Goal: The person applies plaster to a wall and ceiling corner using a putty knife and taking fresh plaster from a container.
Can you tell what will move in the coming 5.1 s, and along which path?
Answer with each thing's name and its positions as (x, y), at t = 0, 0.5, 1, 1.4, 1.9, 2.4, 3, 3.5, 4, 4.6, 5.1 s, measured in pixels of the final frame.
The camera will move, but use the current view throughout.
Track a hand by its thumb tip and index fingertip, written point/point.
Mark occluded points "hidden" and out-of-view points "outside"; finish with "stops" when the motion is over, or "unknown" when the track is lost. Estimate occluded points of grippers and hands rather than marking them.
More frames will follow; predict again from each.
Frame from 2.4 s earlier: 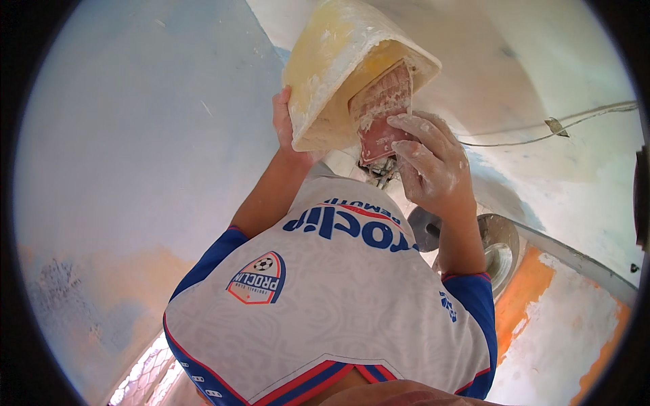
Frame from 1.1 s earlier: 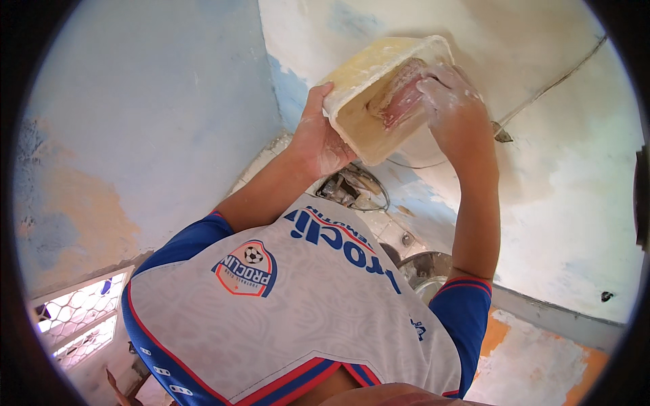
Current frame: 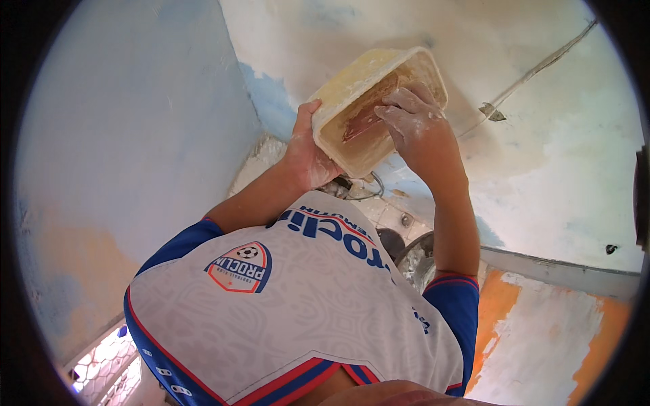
yellow plastic plaster tub: (374, 110) (311, 71) (267, 72) (250, 98) (232, 107) (234, 109) (230, 105) (227, 102) (225, 98) (218, 99) (218, 99)
red plastic putty knife: (368, 119) (318, 67) (286, 67) (300, 27) (279, 10) outside outside (278, 7) outside outside (271, 1)
left hand: (316, 98)/(358, 106) (262, 64)/(304, 73) (227, 70)/(259, 73) (214, 98)/(242, 101) (199, 108)/(225, 108) (201, 109)/(226, 111) (196, 105)/(222, 107) (193, 104)/(220, 104) (192, 102)/(218, 100) (184, 103)/(210, 99) (185, 105)/(211, 100)
right hand: (391, 119)/(385, 110) (346, 86)/(342, 73) (309, 78)/(311, 68) (316, 31)/(319, 28) (294, 7)/(297, 3) outside outside outside outside outside (283, 1)/outside

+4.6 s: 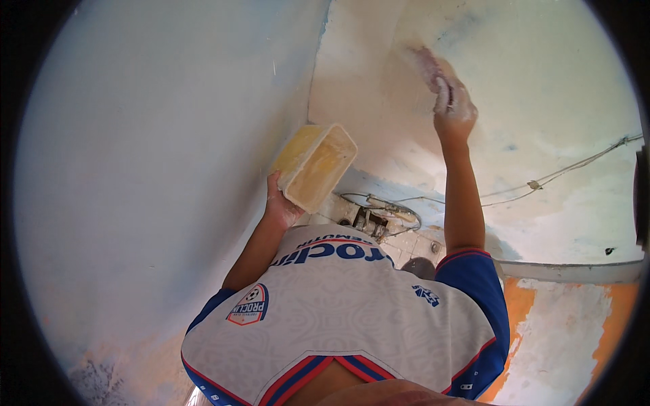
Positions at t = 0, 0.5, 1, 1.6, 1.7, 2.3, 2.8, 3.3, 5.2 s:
yellow plastic plaster tub: (316, 166) (316, 166) (318, 169) (320, 173) (323, 172) (324, 179) (332, 181) (333, 193) hidden
red plastic putty knife: (428, 67) (406, 87) (431, 61) (424, 68) (428, 69) (446, 48) (413, 66) (403, 85) (394, 113)
left hand: (277, 169)/(303, 165) (277, 171)/(304, 166) (280, 172)/(305, 168) (282, 172)/(310, 171) (284, 173)/(311, 171) (287, 177)/(313, 175) (296, 179)/(323, 179) (294, 198)/(320, 191) unknown
right hand: (436, 83)/(439, 81) (421, 93)/(424, 89) (441, 78)/(441, 74) (436, 86)/(436, 83) (434, 90)/(434, 87) (453, 81)/(448, 68) (431, 82)/(430, 72) (421, 97)/(421, 90) (406, 123)/(406, 119)

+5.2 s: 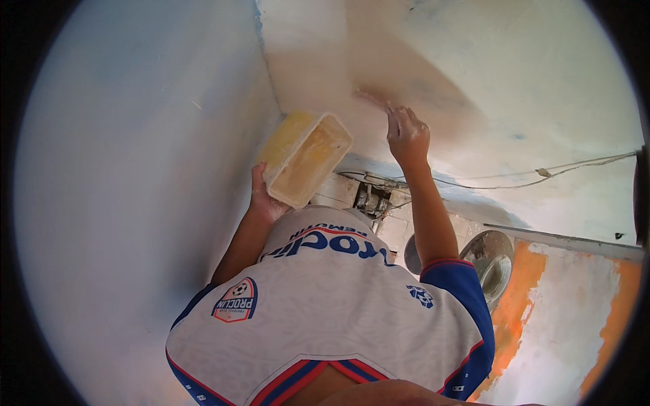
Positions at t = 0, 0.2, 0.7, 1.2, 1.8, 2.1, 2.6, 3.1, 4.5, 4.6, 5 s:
yellow plastic plaster tub: hidden (301, 157) (293, 167) (290, 162) (284, 157) (282, 159) (280, 162) (281, 173) (285, 169) (286, 170) (292, 172)
red plastic putty knife: (374, 101) (383, 101) (384, 122) (380, 115) (364, 107) (363, 122) (373, 113) (386, 122) (389, 130) (358, 141) (402, 150)
right hand: (389, 112)/(388, 107) (397, 111)/(397, 108) (397, 129)/(399, 126) (394, 126)/(395, 125) (380, 124)/(382, 124) (376, 134)/(377, 134) (381, 132)/(382, 133) (390, 136)/(391, 140) (384, 146)/(383, 149) (369, 149)/(370, 152) (403, 169)/(405, 173)

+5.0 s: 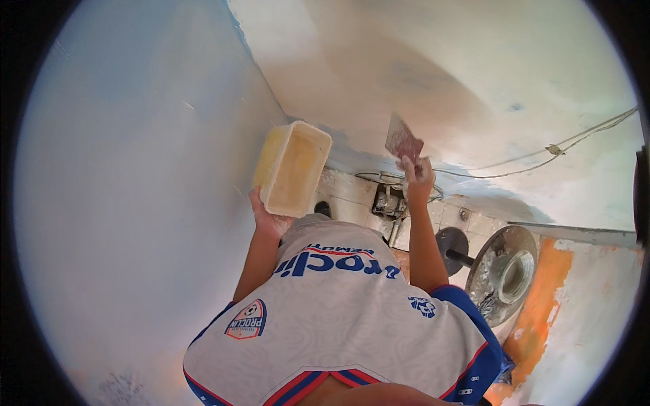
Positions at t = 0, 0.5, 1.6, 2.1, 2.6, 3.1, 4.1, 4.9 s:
yellow plastic plaster tub: (294, 168) (376, 185) (420, 225) (417, 221) (403, 212) (345, 177) (308, 168) (310, 164)
red plastic putty knife: (402, 140) (450, 214) (431, 238) (444, 235) (409, 222) (360, 180) (373, 88) (350, 81)
left hand: (257, 184)/(282, 171) (337, 200)/(363, 185) (388, 237)/(409, 221) (382, 237)/(406, 219) (361, 229)/(390, 211) (305, 193)/(338, 180) (274, 176)/(300, 168) (275, 172)/(302, 165)
right hand: (405, 159)/(407, 163) (465, 229)/(470, 227) (444, 231)/(442, 229) (459, 234)/(459, 232) (422, 220)/(418, 216) (384, 182)/(381, 176) (393, 102)/(395, 98) (374, 87)/(368, 78)

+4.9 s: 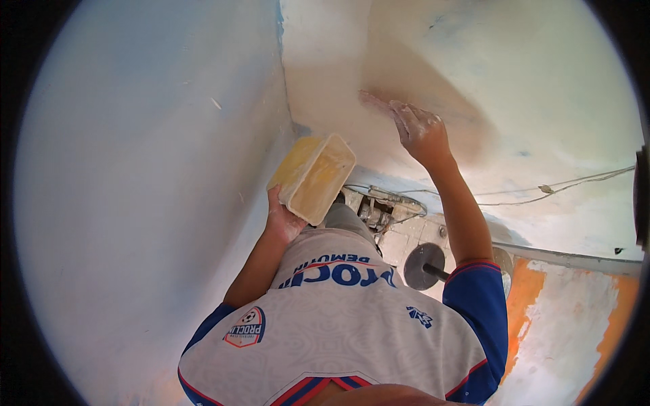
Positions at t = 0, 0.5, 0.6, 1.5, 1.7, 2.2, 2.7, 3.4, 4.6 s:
red plastic putty knife: (377, 104) (401, 99) (391, 112) (400, 104) (386, 108) (400, 103) (392, 118) (393, 121) (383, 137)
left hand: (277, 182)/(303, 178) (275, 181)/(302, 176) (276, 179)/(303, 174) (276, 178)/(303, 174) (278, 178)/(306, 175) (276, 179)/(301, 174) (275, 169)/(302, 167) (274, 175)/(301, 170) (267, 175)/(294, 168)
right hand: (400, 114)/(397, 104) (414, 119)/(415, 112) (413, 123)/(414, 116) (410, 122)/(410, 116) (406, 125)/(402, 121) (412, 119)/(412, 110) (408, 128)/(409, 121) (405, 131)/(405, 124) (394, 146)/(394, 143)

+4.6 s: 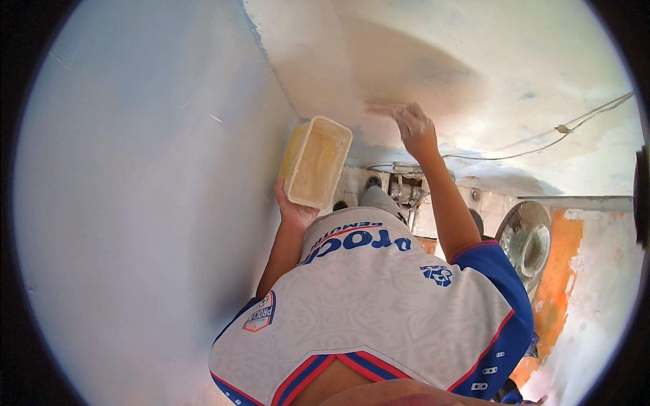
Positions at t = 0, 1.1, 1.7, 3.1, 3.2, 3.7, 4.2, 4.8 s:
red plastic putty knife: (383, 111) (404, 113) (386, 117) (385, 103) (376, 103) (376, 109) (379, 103) (363, 118)
right hand: (396, 116)/(395, 113) (412, 118)/(411, 117) (396, 124)/(400, 127) (392, 113)/(399, 114) (383, 113)/(392, 116) (382, 119)/(384, 121) (384, 111)/(386, 109) (373, 123)/(377, 121)

